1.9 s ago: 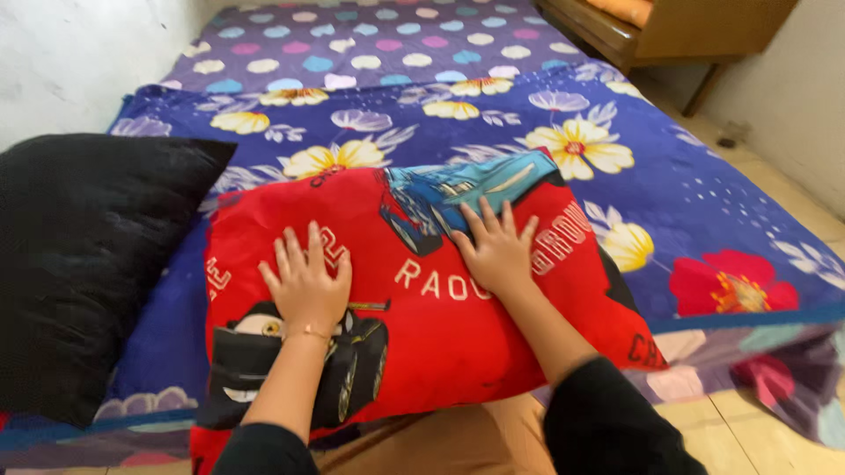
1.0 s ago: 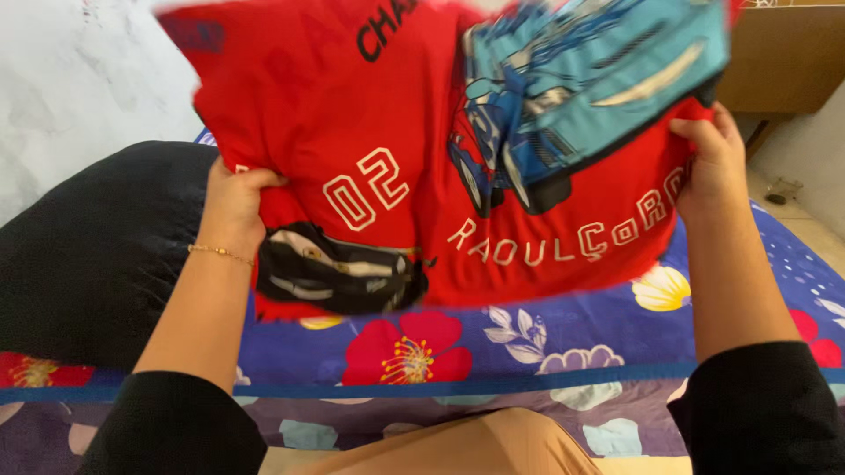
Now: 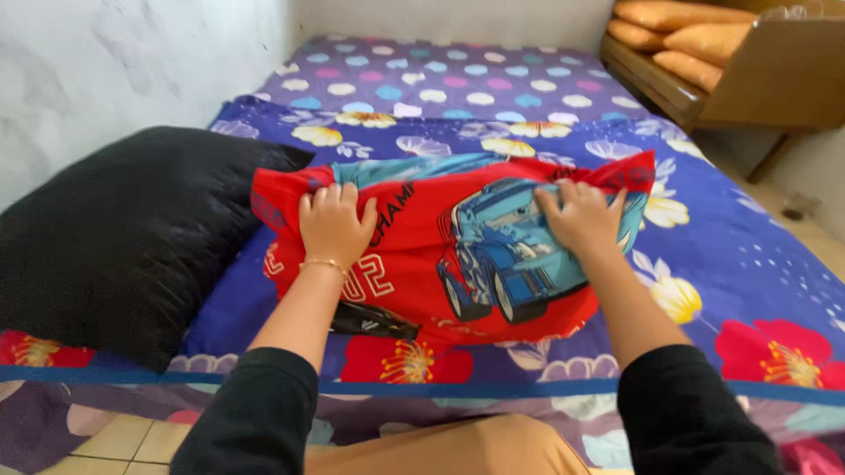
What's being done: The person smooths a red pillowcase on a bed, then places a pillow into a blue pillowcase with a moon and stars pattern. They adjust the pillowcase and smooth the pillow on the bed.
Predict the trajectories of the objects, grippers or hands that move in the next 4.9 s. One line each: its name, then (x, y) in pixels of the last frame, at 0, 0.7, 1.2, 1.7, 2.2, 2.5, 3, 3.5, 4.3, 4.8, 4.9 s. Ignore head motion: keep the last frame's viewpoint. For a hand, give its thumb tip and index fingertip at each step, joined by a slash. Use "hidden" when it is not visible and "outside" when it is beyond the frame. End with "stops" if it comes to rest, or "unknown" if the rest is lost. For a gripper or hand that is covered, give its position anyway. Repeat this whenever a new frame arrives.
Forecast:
red pillow with cartoon cars: (446, 251) (455, 248) (452, 267) (454, 256) (472, 160) (446, 289) (455, 288) (464, 293) stops
left hand: (371, 207)/(351, 206) (354, 232)/(344, 239) (478, 199)/(462, 170) (329, 206)/(288, 197) (268, 122)/(266, 108) (261, 308)/(272, 301) (431, 256)/(418, 222) (425, 273)/(402, 235) (509, 249)/(491, 198) (397, 255)/(371, 227) (398, 269)/(371, 240)
right hand: (538, 196)/(559, 191) (514, 172)/(534, 154) (559, 212)/(578, 203) (583, 222)/(616, 206) (674, 133)/(701, 122) (633, 384)/(641, 364) (448, 229)/(462, 187) (372, 226)/(382, 182) (538, 242)/(571, 225) (537, 240)/(565, 224) (512, 223)/(547, 200)

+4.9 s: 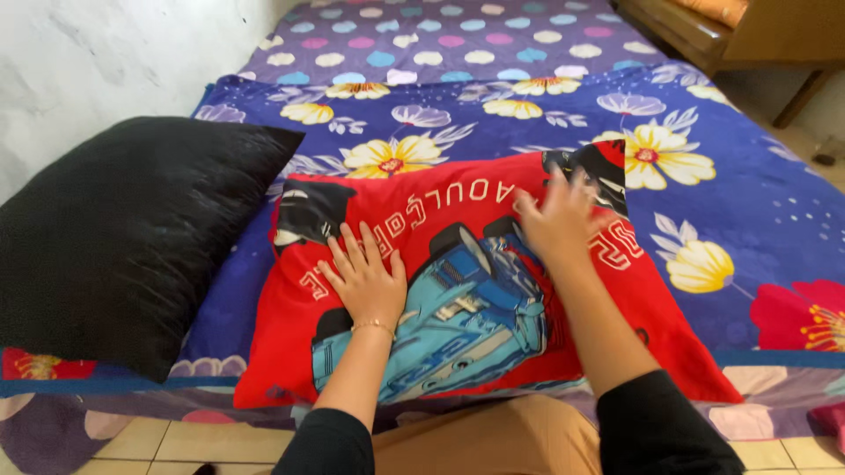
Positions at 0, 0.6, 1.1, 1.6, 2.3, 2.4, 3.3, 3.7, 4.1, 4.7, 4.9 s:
red pillow with cartoon cars: (462, 274) (462, 274) (462, 274) (462, 274) (451, 249) (445, 186) (457, 242) (449, 235) (465, 224) (438, 234) (433, 228)
left hand: (393, 250)/(360, 221) (397, 255)/(367, 224) (394, 255)/(361, 225) (394, 255)/(359, 225) (281, 204)/(282, 191) (246, 166)/(238, 140) (320, 189)/(300, 185) (320, 199)/(294, 203) (319, 203)/(294, 202) (427, 141)/(401, 96) (426, 170)/(399, 148)
right hand: (514, 190)/(551, 160) (531, 181)/(550, 161) (453, 272)/(454, 224) (534, 202)/(549, 164) (604, 183)/(602, 180) (637, 139)/(630, 129) (558, 170)/(574, 132) (495, 129)/(509, 72) (414, 183)/(422, 162) (557, 160)/(573, 151) (562, 158)/(580, 152)

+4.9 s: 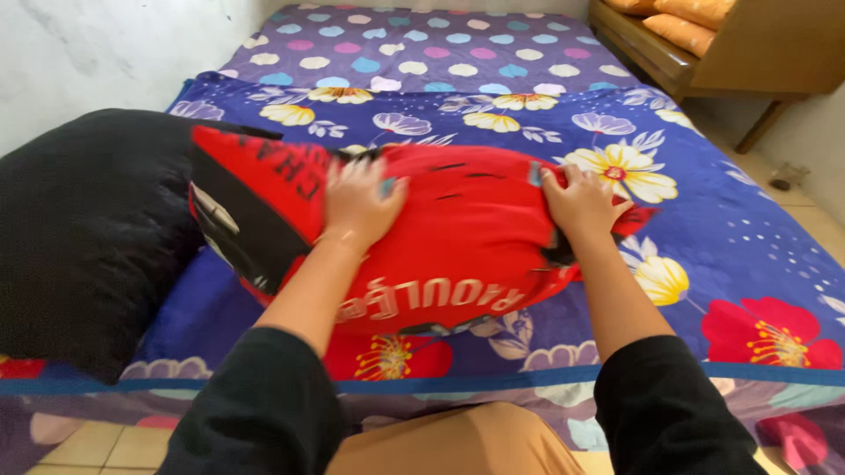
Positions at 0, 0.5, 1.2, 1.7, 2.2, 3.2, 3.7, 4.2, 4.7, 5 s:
red pillow with cartoon cars: (412, 235) (408, 230) (403, 240) (410, 247) (414, 262) (440, 272) (434, 273) (446, 269) (441, 272) (436, 271)
left hand: (408, 179)/(384, 155) (351, 183)/(324, 171) (308, 180)/(274, 171) (242, 182)/(239, 176) (206, 232)/(215, 238) (245, 224)/(237, 233) (341, 278)/(360, 264) (279, 238)/(277, 239) (291, 210)/(283, 208) (247, 215)/(259, 212)
right hand: (542, 173)/(560, 168) (548, 152)/(565, 151) (483, 162)/(503, 152) (561, 147)/(582, 169) (628, 238)/(633, 259) (420, 241)/(433, 212) (345, 227)/(355, 202) (333, 230)/(341, 227) (226, 268)/(217, 247) (286, 266)/(296, 227)

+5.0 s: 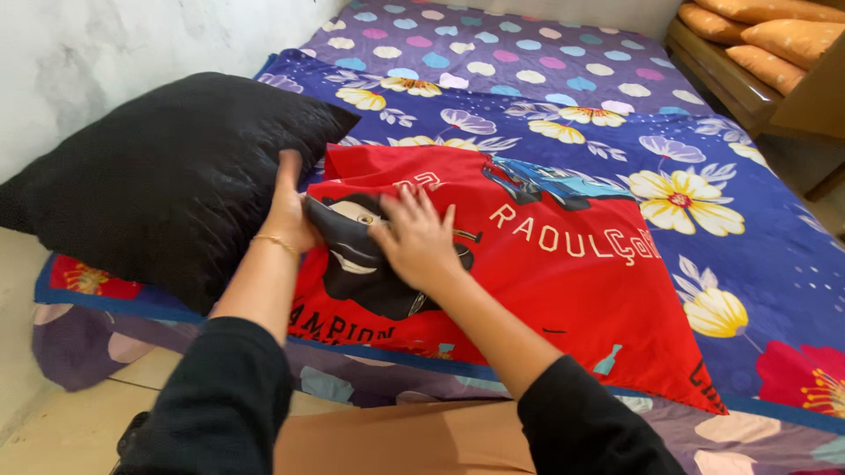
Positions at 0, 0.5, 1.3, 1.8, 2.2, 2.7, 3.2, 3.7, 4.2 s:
left hand: (328, 180)/(338, 179) (317, 221)/(319, 218) (417, 225)/(387, 196) (418, 227)/(385, 196) (420, 226)/(388, 193) (416, 222)/(383, 193) (495, 237)/(474, 196) (384, 238)/(354, 211) (382, 236)/(351, 212)
right hand: (373, 229)/(387, 196) (499, 219)/(516, 188) (497, 158)/(517, 121) (572, 201)/(594, 193) (571, 217)/(597, 208) (542, 227)/(560, 203) (552, 228)/(570, 207) (545, 213)/(568, 195) (476, 218)/(494, 186)

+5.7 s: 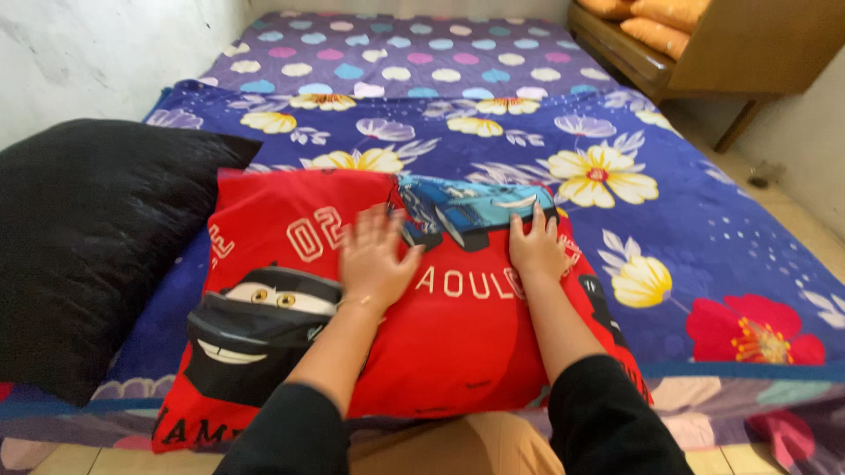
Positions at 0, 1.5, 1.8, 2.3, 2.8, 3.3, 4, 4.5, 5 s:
red pillow with cartoon cars: (396, 293) (396, 293) (400, 302) (412, 297) (314, 324) outside outside stops
left hand: (420, 245)/(398, 205) (278, 246)/(240, 236) (244, 275)/(234, 294) (270, 304)/(278, 295) (213, 314)/(197, 298) outside outside (2, 173)/outside (241, 193)/(204, 150)
right hand: (512, 216)/(538, 201) (509, 233)/(532, 214) (542, 250)/(548, 219) (592, 265)/(595, 285) unknown

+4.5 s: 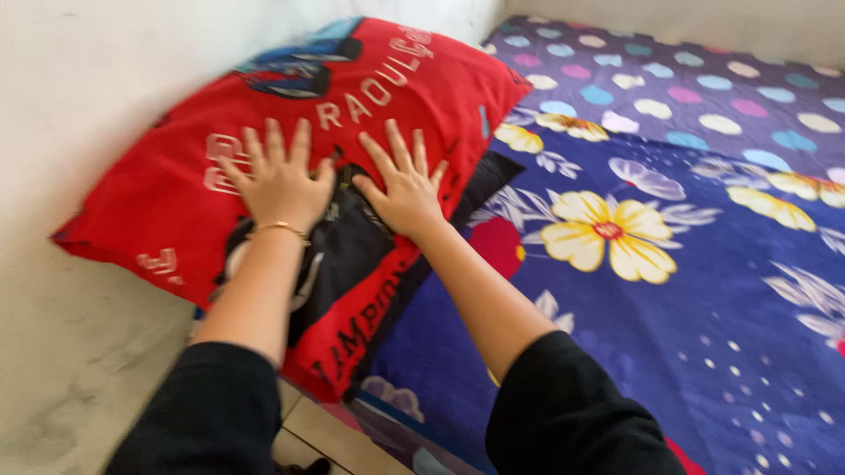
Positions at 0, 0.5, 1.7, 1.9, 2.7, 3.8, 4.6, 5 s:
navy moon-and-stars pillow: hidden hidden hidden hidden hidden outside (700, 392) (756, 380)
left hand: (327, 162)/(299, 119) (500, 229)/(480, 177) outside outside unknown
right hand: (358, 184)/(366, 138) (516, 255)/(534, 214) outside unknown

